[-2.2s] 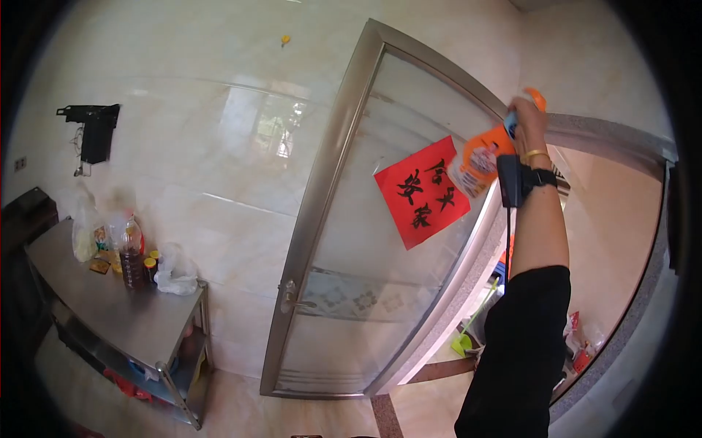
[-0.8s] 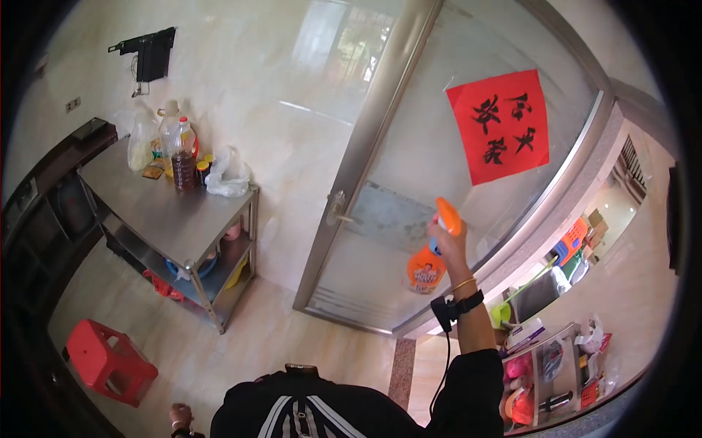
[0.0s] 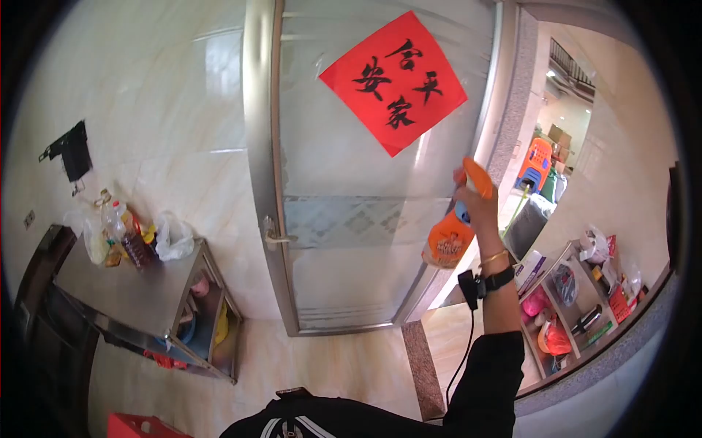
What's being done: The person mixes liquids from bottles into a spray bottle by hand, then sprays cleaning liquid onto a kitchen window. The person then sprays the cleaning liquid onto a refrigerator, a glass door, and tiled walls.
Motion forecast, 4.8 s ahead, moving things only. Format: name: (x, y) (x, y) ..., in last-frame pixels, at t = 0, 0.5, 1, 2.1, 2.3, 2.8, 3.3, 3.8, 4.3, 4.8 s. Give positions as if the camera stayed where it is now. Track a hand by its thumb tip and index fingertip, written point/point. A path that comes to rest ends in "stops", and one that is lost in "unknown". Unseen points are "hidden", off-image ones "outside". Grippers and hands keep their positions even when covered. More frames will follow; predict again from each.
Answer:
orange spray bottle: hidden hidden (464, 264) (361, 357) (355, 362) (401, 364) (378, 358) (323, 345) (278, 355) (275, 345)

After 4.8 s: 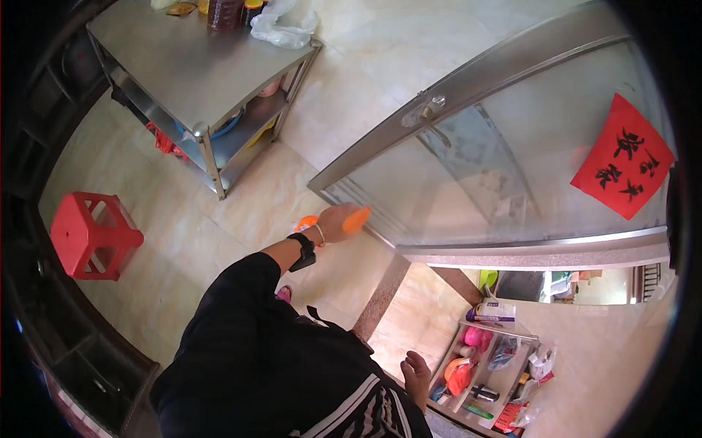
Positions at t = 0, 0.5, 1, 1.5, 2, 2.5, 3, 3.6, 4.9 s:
orange spray bottle: (330, 226) (395, 171) (479, 66) (206, 123) (209, 71) hidden hidden hidden (552, 340)
metal-framed frosted glass door: (521, 164) (521, 164) (521, 164) (550, 159) (563, 174) (593, 240) (591, 312) (557, 334) (551, 353)
left hand: (361, 225)/(359, 216) (440, 168)/(439, 156) (536, 55)/(525, 50) (261, 89)/(264, 79) (265, 51)/(273, 40) unknown
right hand: (402, 364)/(409, 353) (395, 342)/(402, 332) (431, 246)/(453, 222) (410, 142)/(429, 123) (397, 152)/(412, 154) (393, 279)/(410, 278) (396, 368)/(431, 366) (422, 385)/(433, 389) (417, 396)/(430, 393)

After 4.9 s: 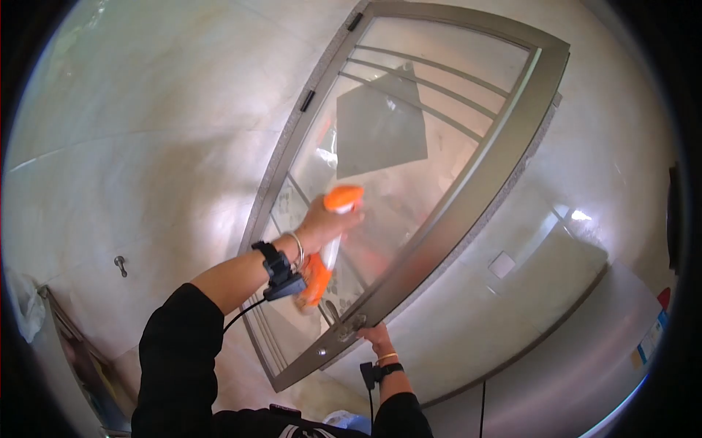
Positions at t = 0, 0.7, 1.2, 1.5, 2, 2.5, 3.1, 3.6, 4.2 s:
orange spray bottle: (327, 247) (302, 122) (269, 195) (282, 229) (288, 317) (249, 349) (253, 380) (235, 372) (229, 346)
metal-framed frosted glass door: (367, 203) (363, 197) (360, 197) (362, 198) (355, 213) (340, 226) stops
left hand: (366, 214)/(363, 205) (336, 77)/(331, 74) (302, 164)/(301, 159) (302, 200)/(299, 197) (311, 300)/(308, 295) (274, 344)/(268, 340) (276, 380)/(275, 376) (256, 368)/(252, 367) (242, 331)/(237, 330)

